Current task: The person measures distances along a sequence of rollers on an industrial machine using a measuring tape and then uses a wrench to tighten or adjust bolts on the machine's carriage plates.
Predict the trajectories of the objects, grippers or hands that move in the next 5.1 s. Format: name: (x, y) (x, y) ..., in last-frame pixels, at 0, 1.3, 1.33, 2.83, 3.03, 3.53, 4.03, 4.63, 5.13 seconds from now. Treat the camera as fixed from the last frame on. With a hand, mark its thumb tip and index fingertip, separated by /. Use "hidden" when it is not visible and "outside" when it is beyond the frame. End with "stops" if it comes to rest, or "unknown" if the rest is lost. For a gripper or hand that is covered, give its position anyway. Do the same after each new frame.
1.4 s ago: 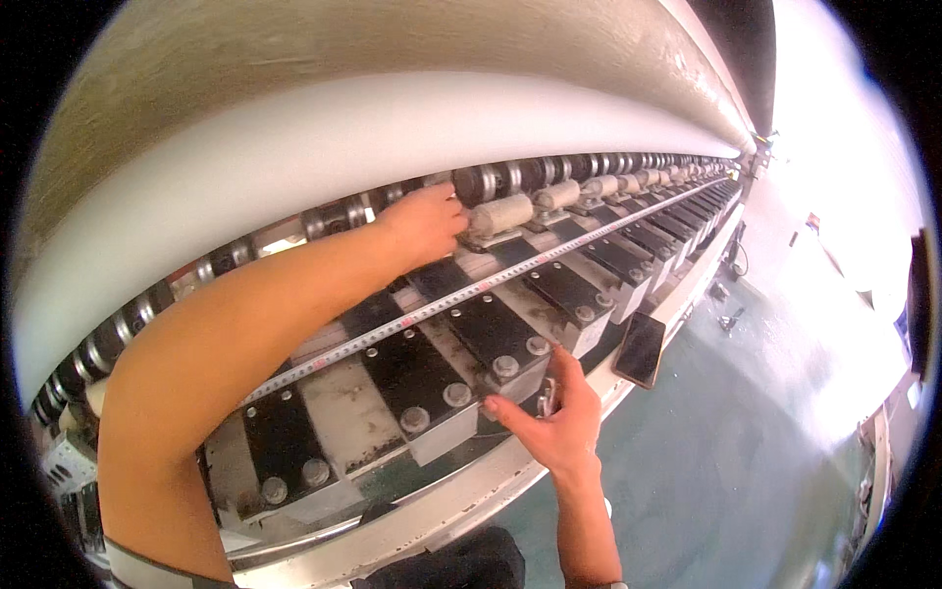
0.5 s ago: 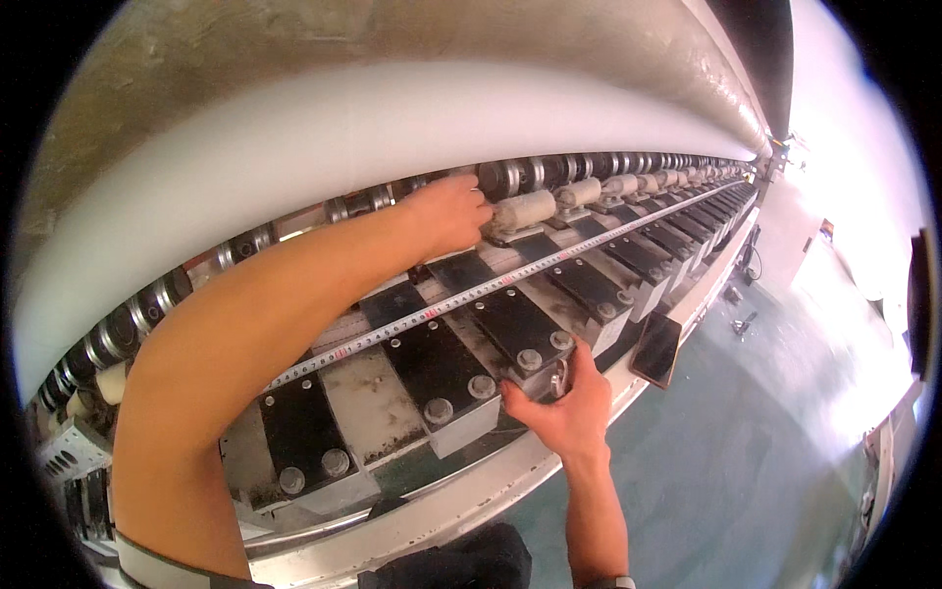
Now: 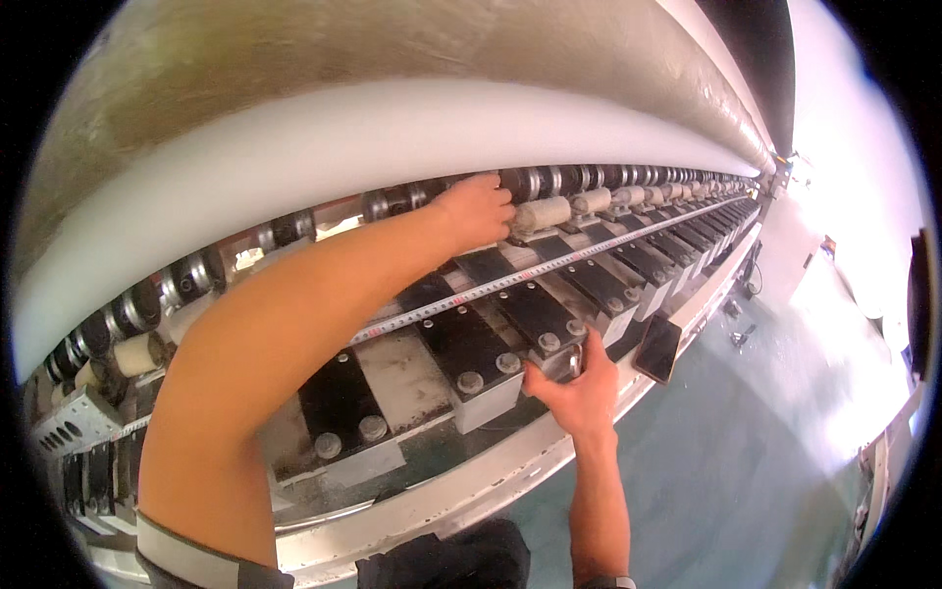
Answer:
silver open-ended wrench: (575, 361) (557, 432) (557, 430) (579, 410) (567, 415) (577, 412) (501, 408) (535, 384) (533, 384)
roller carriage with black plate: (531, 308) (550, 339) (548, 340) stops
left hand: (472, 234)/(487, 232) (563, 346)/(576, 311) (562, 346)/(574, 311) (563, 345)/(578, 317) (563, 345)/(576, 317) (566, 346)/(577, 321) (560, 348)/(575, 323) stops
right hand: (530, 368)/(567, 329) (548, 353)/(535, 393) (545, 353)/(534, 391) (553, 364)/(543, 377) (547, 369)/(539, 381) (566, 397)/(568, 418) (505, 388)/(484, 407) (540, 355)/(533, 388) (536, 357)/(531, 383)

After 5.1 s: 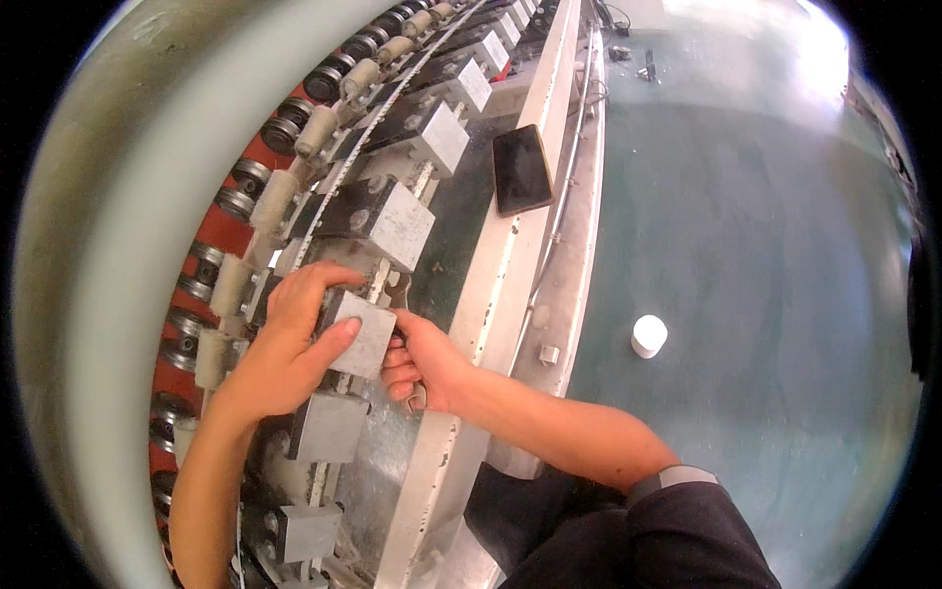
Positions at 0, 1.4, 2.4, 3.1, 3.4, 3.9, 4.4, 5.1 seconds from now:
silver open-ended wrench: (405, 342) (380, 272) (379, 286) (347, 276) (411, 297) (546, 331) (469, 268) (505, 350)
roller carriage with black plate: (341, 330) (328, 298) (336, 299) (314, 289) (340, 289) (405, 303) (348, 296) (406, 320)
white measuring tape: (330, 191) (330, 191) (330, 191) (330, 191) (330, 191) (300, 189) (228, 246) (259, 303)
left hand: (347, 328)/(349, 280) (252, 273)/(259, 255) (260, 281)/(265, 266) (253, 271)/(258, 259) (262, 268)/(263, 261) (296, 262)/(294, 255) (252, 305)/(244, 271) (279, 355)/(260, 354)
right hand: (386, 317)/(400, 344) (349, 366)/(380, 260) (363, 359)/(377, 279) (343, 349)/(348, 268) (368, 355)/(376, 258) (467, 364)/(484, 268) (435, 352)/(437, 247) (453, 387)/(467, 300)

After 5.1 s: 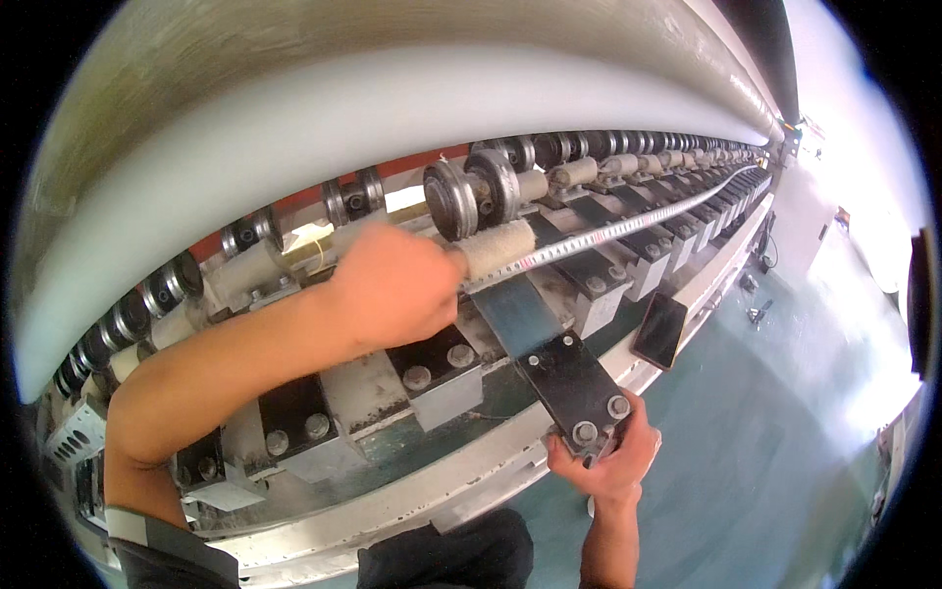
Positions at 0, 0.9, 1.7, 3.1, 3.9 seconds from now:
silver open-ended wrench: (608, 440) (592, 446) (665, 567) hidden hidden
roller carriage with black plate: (559, 368) (556, 369) (621, 469) outside hidden
white measuring tape: (518, 267) (505, 168) (440, 260) (360, 308) (360, 308)
left hand: (444, 298)/(428, 280) (451, 209)/(425, 221) (437, 282)/(419, 268) (703, 442)/(686, 378) (595, 382)/(579, 315)
right hand: (553, 436)/(607, 391) (545, 440)/(603, 396) (601, 534)/(654, 508) outside outside

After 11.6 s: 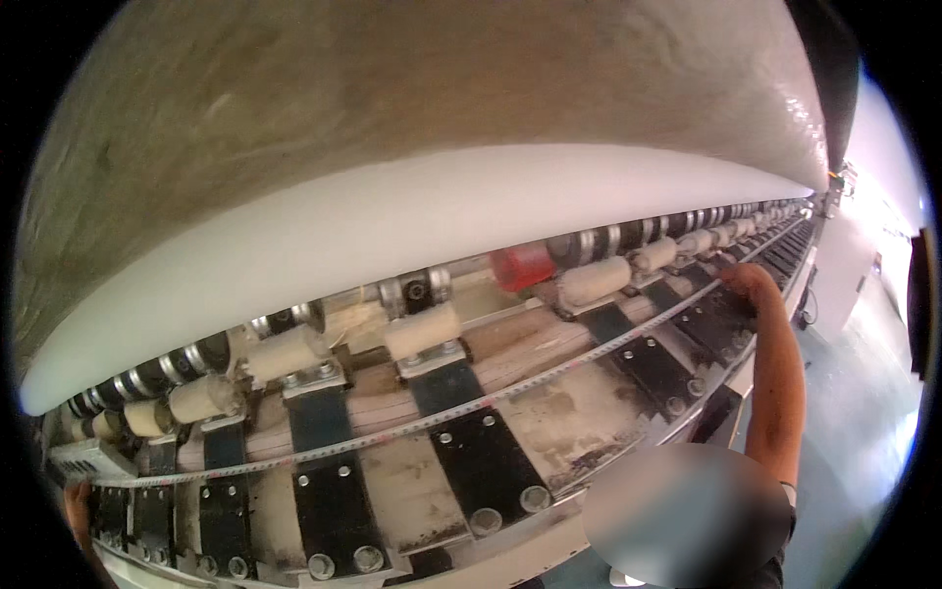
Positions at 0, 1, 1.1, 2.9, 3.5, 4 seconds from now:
white measuring tape: (471, 406) (421, 405) (417, 400) (469, 362) (360, 439) (380, 429)
right hand: (718, 272)/(725, 281) (775, 335)/(771, 349) (732, 423)/(734, 425) (678, 493)/(708, 467) (744, 425)/(733, 423) (724, 454)/(739, 445)

